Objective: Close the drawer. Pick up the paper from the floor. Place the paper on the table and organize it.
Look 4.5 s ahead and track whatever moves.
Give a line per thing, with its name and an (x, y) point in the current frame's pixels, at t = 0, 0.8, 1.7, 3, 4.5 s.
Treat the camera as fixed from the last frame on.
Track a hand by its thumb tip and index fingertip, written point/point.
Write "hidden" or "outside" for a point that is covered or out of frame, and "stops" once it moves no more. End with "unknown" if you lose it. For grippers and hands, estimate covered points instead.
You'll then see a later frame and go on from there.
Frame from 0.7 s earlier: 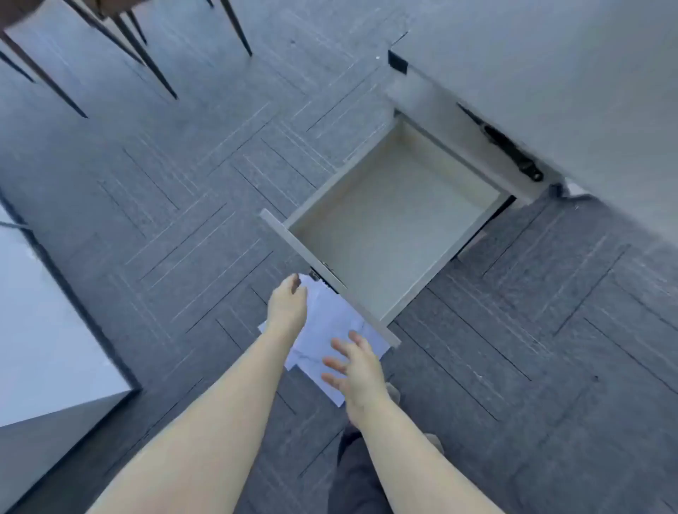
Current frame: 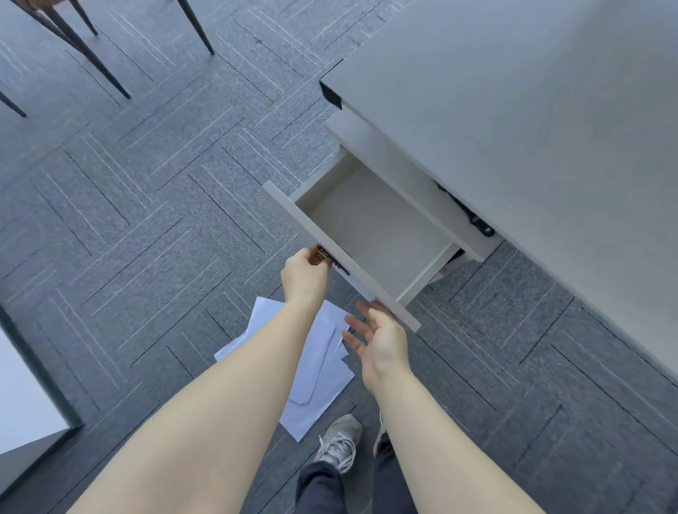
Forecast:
light grey drawer with lock: (344, 258) (406, 205) (386, 209) hidden hidden
stack of white paper sheets: (309, 362) (309, 362) (309, 362) (302, 339) outside
left hand: (330, 257)/(329, 248) (382, 204)/(379, 200) (222, 336)/(224, 348) (270, 349)/(265, 340) (67, 142)/(136, 91)
right hand: (370, 312)/(367, 301) (433, 249)/(431, 237) (319, 336)/(316, 329) (307, 368)/(316, 369) (393, 274)/(419, 398)

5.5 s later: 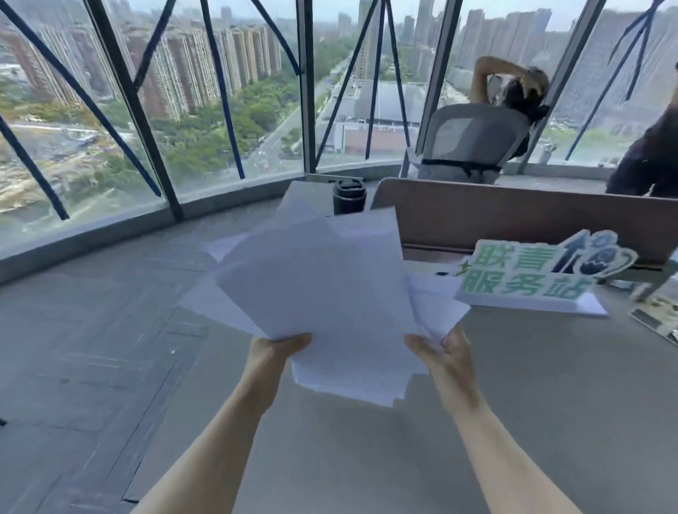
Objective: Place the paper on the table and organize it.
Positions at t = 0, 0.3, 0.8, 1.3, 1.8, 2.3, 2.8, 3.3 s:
stack of white paper sheets: (334, 305) (351, 326) (358, 294) (384, 318) (384, 329) (381, 335) (370, 315) (286, 328)
left hand: (311, 344)/(308, 322) (324, 354)/(324, 342) (326, 289)/(321, 291) (312, 292)/(308, 285) (315, 329)/(303, 302) (330, 334)/(325, 323) (321, 328)/(320, 318) (239, 329)/(231, 327)
right hand: (404, 340)/(408, 329) (381, 355)/(385, 342) (409, 289)/(411, 253) (433, 319)/(452, 334) (444, 326)/(457, 341) (427, 339)/(431, 327) (416, 336)/(411, 330) (329, 336)/(325, 337)

